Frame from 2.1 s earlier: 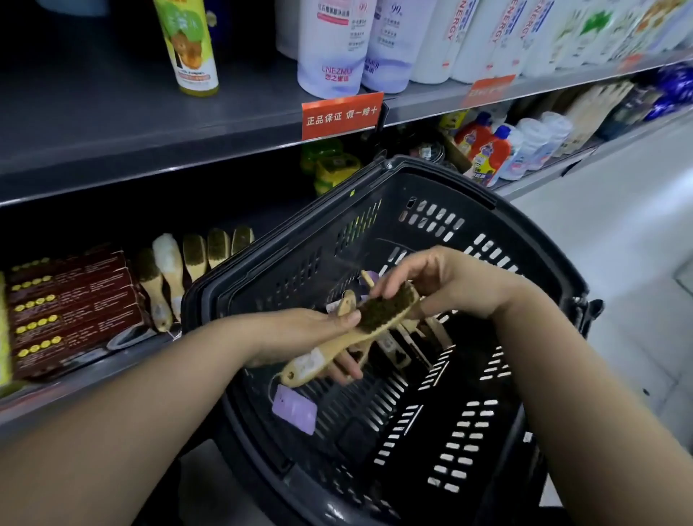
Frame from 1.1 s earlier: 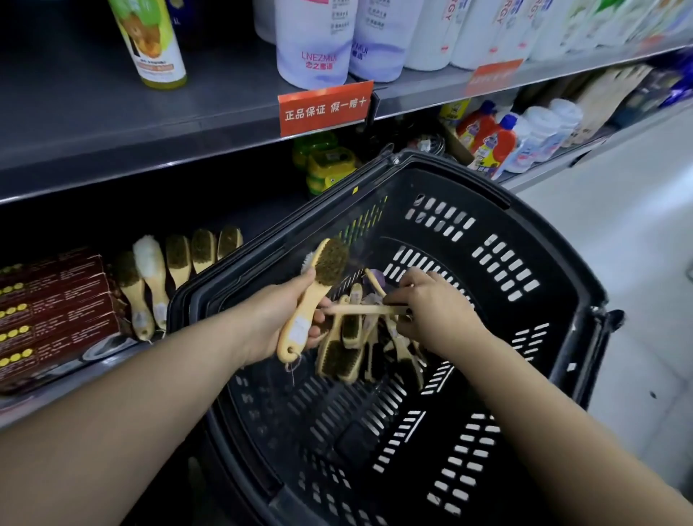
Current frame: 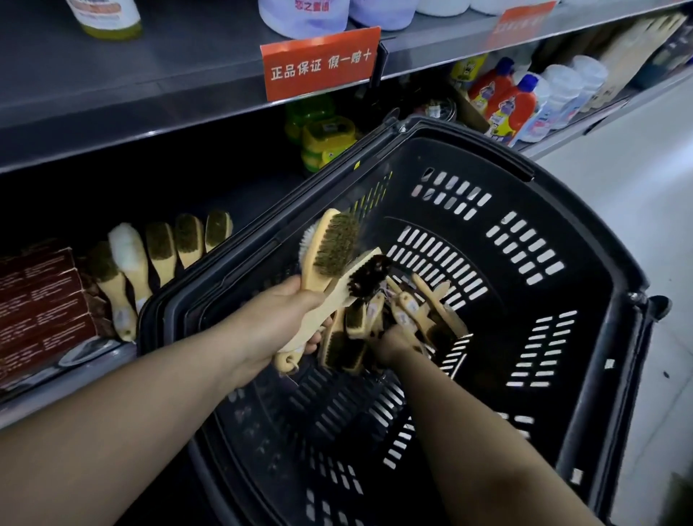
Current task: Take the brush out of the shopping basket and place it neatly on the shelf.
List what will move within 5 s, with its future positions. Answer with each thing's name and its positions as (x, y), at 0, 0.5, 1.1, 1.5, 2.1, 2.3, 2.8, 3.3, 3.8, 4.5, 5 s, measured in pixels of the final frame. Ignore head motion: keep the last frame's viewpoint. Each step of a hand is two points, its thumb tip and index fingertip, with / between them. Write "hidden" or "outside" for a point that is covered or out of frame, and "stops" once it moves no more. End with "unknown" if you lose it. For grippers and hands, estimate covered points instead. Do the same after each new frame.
double-sided wooden brush: (317, 277) (308, 285) (324, 278) (306, 281) (308, 279) (305, 272) (303, 271) (299, 276) (302, 271) (289, 245) (233, 220)
pointed black-bristle wooden brush: (334, 304) (334, 303) (351, 296) (333, 294) (336, 289) (335, 281) (345, 273) (327, 288) (333, 277) (318, 259) (271, 242)
pointed black-bristle wooden brush: hidden hidden (403, 334) (363, 298) (349, 312) (350, 304) (368, 299) (347, 307) (345, 305) (319, 294) (272, 282)
brown-bristle wooden brush: hidden hidden hidden hidden hidden (393, 335) (397, 311) (375, 300) (370, 292) (351, 286) (315, 278)
brown-bristle wooden brush: hidden hidden hidden hidden hidden hidden (321, 399) (321, 399) (321, 399) (317, 384) (323, 343)
left hand: (328, 292)/(341, 289) (345, 334)/(332, 319) (357, 318)/(359, 312) (357, 349)/(346, 315) (353, 343)/(340, 324) (348, 346)/(339, 321) (364, 328)/(365, 310) (363, 357)/(352, 319) (364, 349)/(354, 327) (331, 332)/(324, 310) (283, 328)/(282, 300)
right hand: (363, 332)/(388, 326) (360, 344)/(369, 356) (460, 289)/(462, 290) (415, 231)/(396, 250) (385, 370)/(395, 357) (412, 362)/(414, 351) (445, 282)/(424, 269) (395, 250)/(386, 250) (401, 252)/(385, 238) (336, 367)/(333, 361) (344, 357)/(353, 324)

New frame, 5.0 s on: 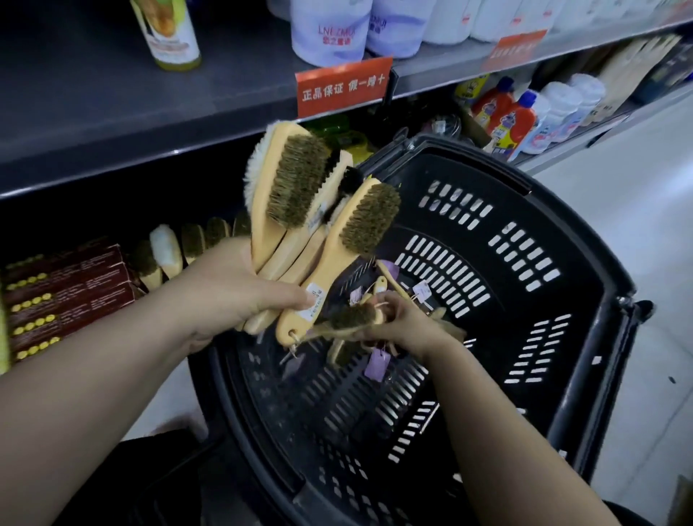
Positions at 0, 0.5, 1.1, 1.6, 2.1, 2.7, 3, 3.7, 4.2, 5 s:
double-sided wooden brush: (274, 212) (128, 232) (220, 253) (141, 266) (117, 289) (153, 271) (167, 265) (168, 270) (180, 265) (192, 260)
pointed black-bristle wooden brush: (303, 230) (183, 219) (264, 242) (174, 263) (148, 281) (178, 265) (190, 257) (193, 265) (207, 258) (219, 252)
pointed black-bristle wooden brush: (303, 262) (207, 261) (288, 271) (203, 278) (177, 302) (203, 284) (217, 272) (224, 264) (248, 247) (295, 218)
brown-bristle wooden brush: (338, 260) (237, 244) (307, 256) (209, 258) (181, 276) (203, 262) (215, 253) (280, 234) stops
brown-bristle wooden brush: (341, 323) (365, 311) (352, 264) (270, 225) (275, 266) (258, 243) stops
left hand: (312, 300)/(311, 278) (220, 299)/(198, 265) (301, 305)/(291, 294) (214, 289)/(200, 280) (187, 305)/(176, 303) (207, 286)/(197, 274) (224, 275)/(214, 269) (218, 276)/(213, 267) (225, 270)/(222, 262) (225, 263)/(222, 256)
right hand: (359, 341)/(366, 312) (395, 213)/(349, 231) (350, 227)/(330, 240) (256, 230)/(248, 222) (280, 282)/(272, 281) (265, 259)/(268, 249) (231, 252)/(229, 268) (286, 247)/(285, 240) (238, 259)/(232, 261) (278, 229)/(281, 229)

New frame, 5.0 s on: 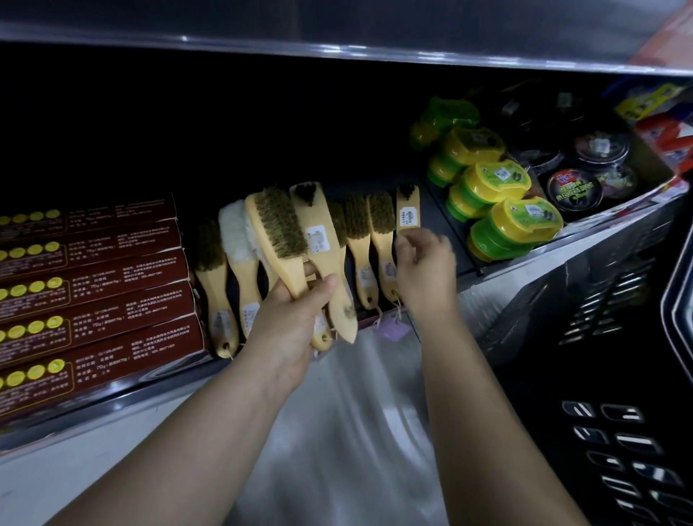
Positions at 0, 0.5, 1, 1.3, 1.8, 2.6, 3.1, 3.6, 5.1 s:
double-sided wooden brush: (288, 264) (297, 268) (308, 273) (293, 267) (210, 276) (224, 293) stops
pointed black-bristle wooden brush: (323, 258) (452, 226) (435, 234) (439, 223) stops
left hand: (336, 277)/(332, 266) (307, 285)/(324, 268) (320, 286)/(334, 270) (307, 285)/(317, 277) (170, 293)/(185, 276) outside outside outside outside
right hand: (403, 238)/(399, 238) (447, 255)/(445, 253) (441, 259)/(443, 256) (307, 304)/(288, 300) (217, 303)/(219, 291) outside (593, 433)/(572, 409) (516, 403)/(514, 402) outside

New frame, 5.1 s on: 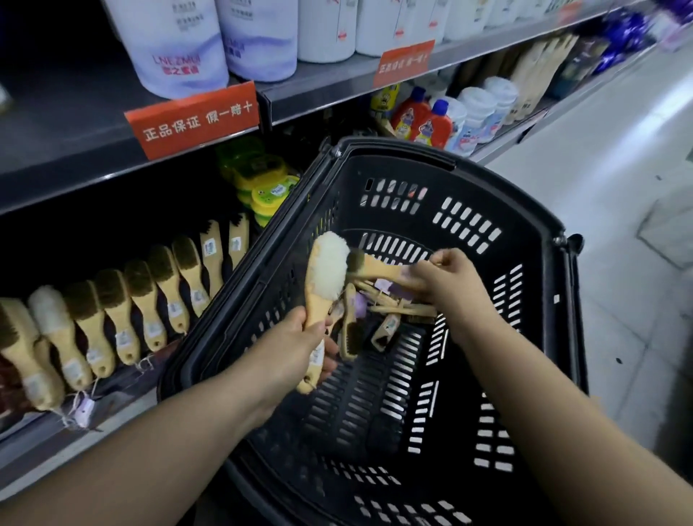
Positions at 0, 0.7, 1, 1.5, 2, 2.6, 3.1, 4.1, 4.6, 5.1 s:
white-bristle wooden brush: (321, 306) (321, 303) (308, 289) (311, 289) (332, 292) (309, 290) (310, 284) (271, 243) (269, 245) (276, 248)
brown-bristle wooden brush: (384, 271) (342, 303) (328, 289) (327, 298) (355, 290) (326, 292) (327, 289) (296, 252) (294, 250) (300, 259)
pointed black-bristle wooden brush: (406, 310) (406, 310) (402, 311) (402, 318) (371, 325) (346, 323) (344, 325) (327, 279) (330, 279) (340, 288)
double-sided wooden brush: hidden hidden hidden hidden hidden hidden (408, 332) (353, 292) (388, 298) (387, 279)
left hand: (322, 319)/(337, 319) (340, 319)/(336, 323) (326, 307)/(326, 311) (325, 306)/(333, 317) (359, 308)/(354, 329) (348, 339)/(339, 325) (346, 344)/(336, 323) (348, 311)/(333, 277) (347, 309)/(339, 285) (353, 314)/(363, 295)
right hand: (407, 267)/(422, 262) (348, 394)/(354, 395) (392, 322)/(395, 323) (400, 366)/(406, 362) (409, 305)/(392, 284) (374, 272)/(370, 283) (399, 339)/(392, 345) (361, 385)/(360, 279) (388, 325)/(382, 307) (379, 299)/(352, 294)

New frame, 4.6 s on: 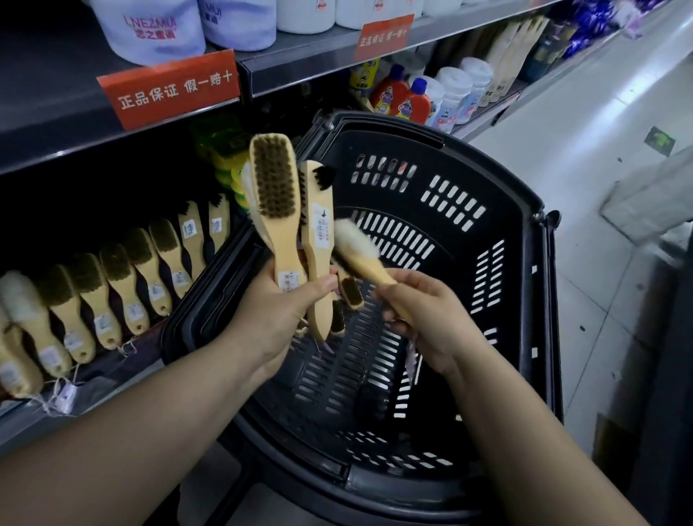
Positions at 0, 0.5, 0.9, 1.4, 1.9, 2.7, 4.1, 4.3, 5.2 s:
white-bristle wooden brush: (256, 217) (264, 220) (260, 212) (271, 206) (271, 205) outside outside outside outside
brown-bristle wooden brush: (281, 222) (288, 231) (286, 215) (296, 215) (295, 209) outside outside outside outside
pointed black-bristle wooden brush: (318, 249) (328, 258) (310, 269) (304, 268) (311, 265) outside outside outside outside
double-sided wooden brush: (374, 269) (373, 249) (328, 237) (332, 239) (336, 235) outside outside outside outside
brown-bristle wooden brush: hidden hidden hidden hidden (368, 253) hidden outside outside outside
left hand: (335, 279)/(326, 256) (342, 282)/(351, 265) (341, 284)/(320, 244) (321, 286)/(304, 253) (329, 281)/(314, 248) outside/(11, 399) outside outside outside
right hand: (374, 295)/(368, 278) (366, 269)/(340, 264) (323, 256)/(330, 261) (331, 309)/(341, 302) (368, 270)/(373, 254) (36, 316)/outside (52, 319)/(52, 311) (58, 361)/(50, 341) outside

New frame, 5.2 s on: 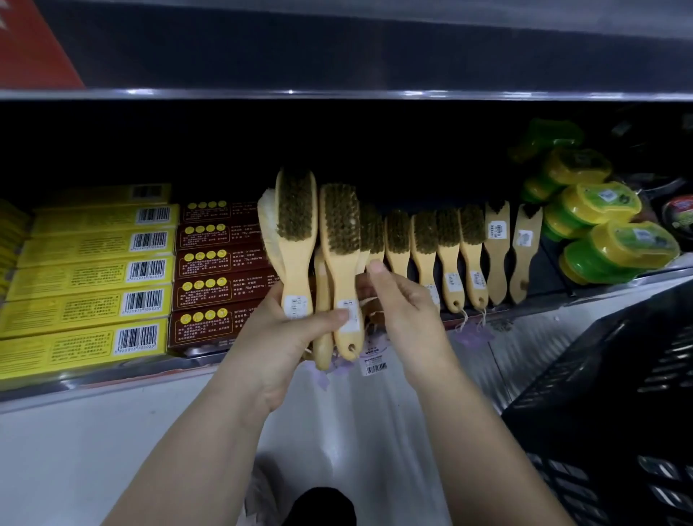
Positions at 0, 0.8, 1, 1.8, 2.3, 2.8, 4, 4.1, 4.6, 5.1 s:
white-bristle wooden brush: (270, 239) (280, 232) (295, 237) (332, 244) (339, 249) (399, 254) (480, 251) (470, 247) (493, 237) outside
brown-bristle wooden brush: (296, 252) (307, 245) (322, 251) (354, 257) (367, 256) (460, 247) (446, 244) stops
pointed black-bristle wooden brush: (323, 304) (356, 267) (366, 269) (414, 249) (417, 251) (424, 233) stops
double-sided wooden brush: (343, 269) (384, 257) (400, 245) stops
left hand: (345, 316)/(336, 289) (362, 303)/(346, 280) (373, 312)/(357, 285) (356, 281)/(368, 293) (375, 281)/(378, 280) (405, 282)/(415, 271) (438, 299)/(459, 248) (438, 298)/(451, 240) (465, 282)/(471, 235) outside
right hand: (367, 267)/(347, 290) (393, 252)/(403, 238) (375, 266)/(364, 276) (419, 252)/(431, 225) (416, 246)/(430, 226) (463, 249)/(455, 242) (480, 265)/(482, 250) (469, 263)/(478, 248) (486, 259)/(495, 238) outside

